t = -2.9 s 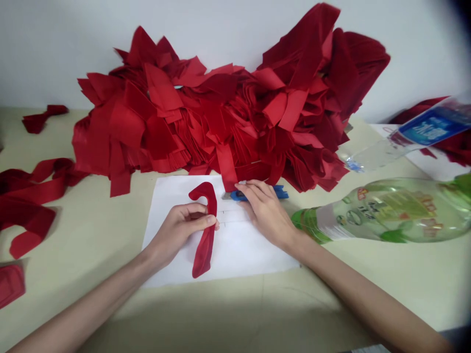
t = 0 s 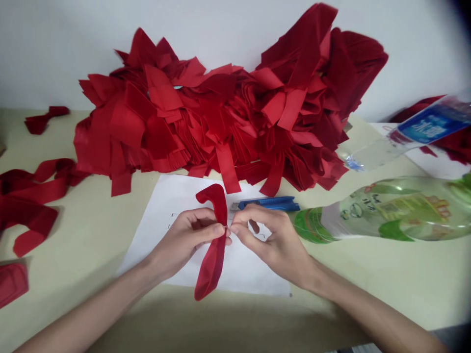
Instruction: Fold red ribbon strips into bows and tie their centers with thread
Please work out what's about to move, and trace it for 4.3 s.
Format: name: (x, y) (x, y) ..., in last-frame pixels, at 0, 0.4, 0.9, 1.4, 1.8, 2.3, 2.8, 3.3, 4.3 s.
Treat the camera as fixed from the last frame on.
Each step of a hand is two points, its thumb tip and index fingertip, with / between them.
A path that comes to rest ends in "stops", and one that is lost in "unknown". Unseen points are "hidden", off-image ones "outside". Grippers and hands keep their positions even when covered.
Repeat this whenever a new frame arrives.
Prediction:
red ribbon bow: (222, 231) (224, 230) (224, 226) (226, 231) (224, 228) (224, 230) (211, 208) (224, 209) (218, 225)
left hand: (228, 224)/(224, 233) (230, 228)/(228, 235) (228, 229)/(225, 234) (229, 233)/(239, 232) (230, 228)/(240, 234) (229, 229)/(240, 233) (212, 205)/(216, 205) (187, 203)/(173, 206) (178, 218)/(176, 219)
right hand: (234, 225)/(235, 237) (234, 225)/(238, 237) (232, 221)/(234, 229) (229, 223)/(240, 224) (232, 218)/(238, 226) (228, 221)/(234, 231) (229, 224)/(231, 218) (254, 214)/(252, 212) (256, 221)/(260, 222)

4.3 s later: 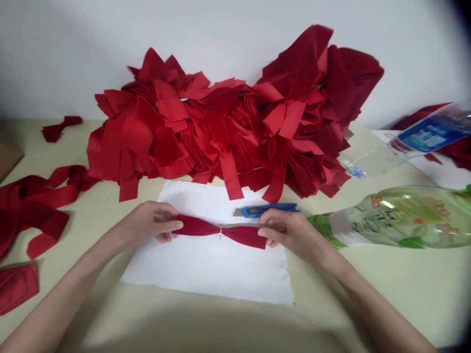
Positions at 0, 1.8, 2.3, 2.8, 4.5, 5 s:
red ribbon strip: hidden hidden hidden (183, 296) (257, 292) (219, 280)

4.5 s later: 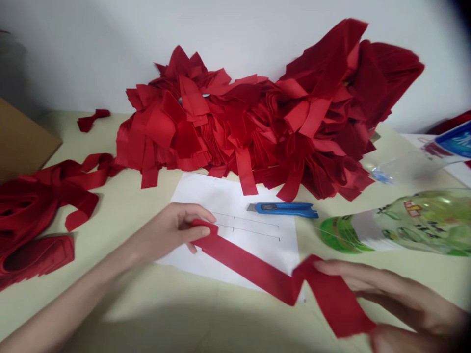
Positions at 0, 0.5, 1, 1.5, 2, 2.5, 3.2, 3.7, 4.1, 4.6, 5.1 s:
red ribbon strip: (272, 281) (236, 266) (237, 268) (222, 234) (233, 219) (235, 217) (236, 218) (231, 220) (234, 214) (235, 219) (187, 215)
left hand: (213, 228)/(216, 226) (224, 253)/(247, 256) (228, 261)/(241, 260) (179, 208)/(187, 205) (189, 212)/(191, 214) (189, 210)/(188, 209) (188, 212)/(186, 211) (182, 212)/(180, 209) (189, 209)/(186, 210) (189, 208)/(186, 208) (147, 201)/(149, 196)
right hand: (352, 295)/(320, 263) (233, 257)/(237, 267) (234, 262)/(246, 271) (275, 265)/(272, 254) (279, 225)/(278, 217) (283, 219)/(279, 215) (289, 214)/(293, 224) (280, 221)/(283, 226) (285, 210)/(285, 214) (283, 220)/(288, 230) (262, 234)/(259, 235)

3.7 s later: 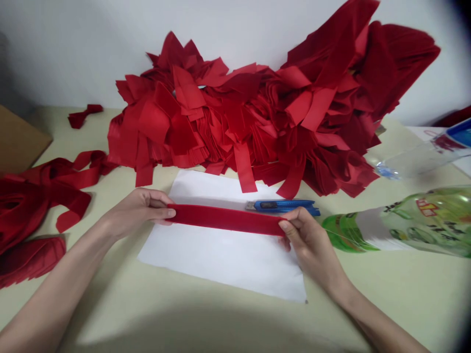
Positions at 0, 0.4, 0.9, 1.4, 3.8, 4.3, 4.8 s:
red ribbon strip: (228, 220) (232, 212) (232, 218) (182, 214) (232, 241) (232, 239) (240, 240)
left hand: (177, 212)/(175, 209) (185, 208)/(182, 209) (184, 207)/(182, 207) (140, 200)/(142, 195) unknown
right hand: (280, 220)/(283, 224) (285, 209)/(285, 212) (283, 218)/(289, 229) (261, 233)/(258, 234) (335, 259)/(335, 253) stops

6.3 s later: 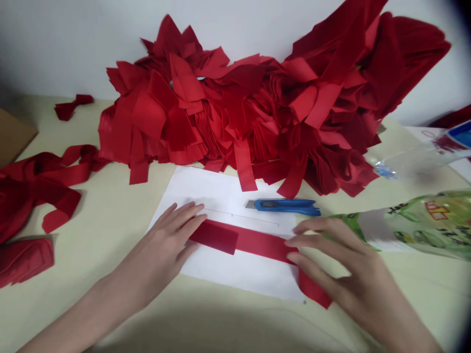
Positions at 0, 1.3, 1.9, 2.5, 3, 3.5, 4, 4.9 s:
red ribbon strip: (252, 242) (236, 237) (233, 236) (233, 236) (232, 236) (233, 237) (233, 237) (248, 242)
left hand: (195, 238)/(208, 214) (219, 278)/(222, 234) (219, 276)/(222, 231) (218, 276)/(219, 231) (217, 274)/(220, 231) (218, 274)/(220, 231) (216, 270)/(228, 237) unknown
right hand: (292, 256)/(286, 247) (241, 248)/(239, 238) (241, 248)/(233, 235) (243, 248)/(233, 235) (243, 247)/(234, 233) (244, 245)/(239, 237) (246, 246)/(238, 238) (340, 269)/(352, 272)

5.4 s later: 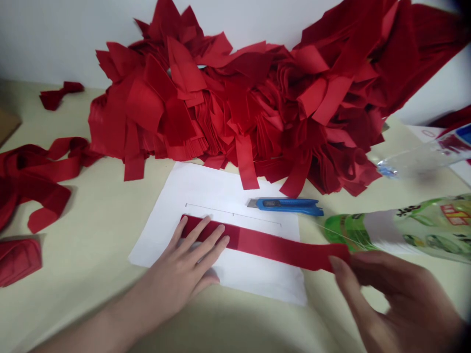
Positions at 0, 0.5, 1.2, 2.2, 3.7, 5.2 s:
red ribbon strip: (249, 241) (233, 234) (235, 238) stops
left hand: (219, 278)/(229, 241) (218, 276)/(222, 242) (217, 274)/(230, 239) (218, 275)/(226, 241) (226, 221)/(225, 236) (229, 226)/(224, 233)
right hand: (326, 263)/(348, 258) (246, 256)/(241, 247) (284, 262)/(278, 253) (285, 270)/(277, 258) (238, 254)/(231, 247) (247, 254)/(239, 247)

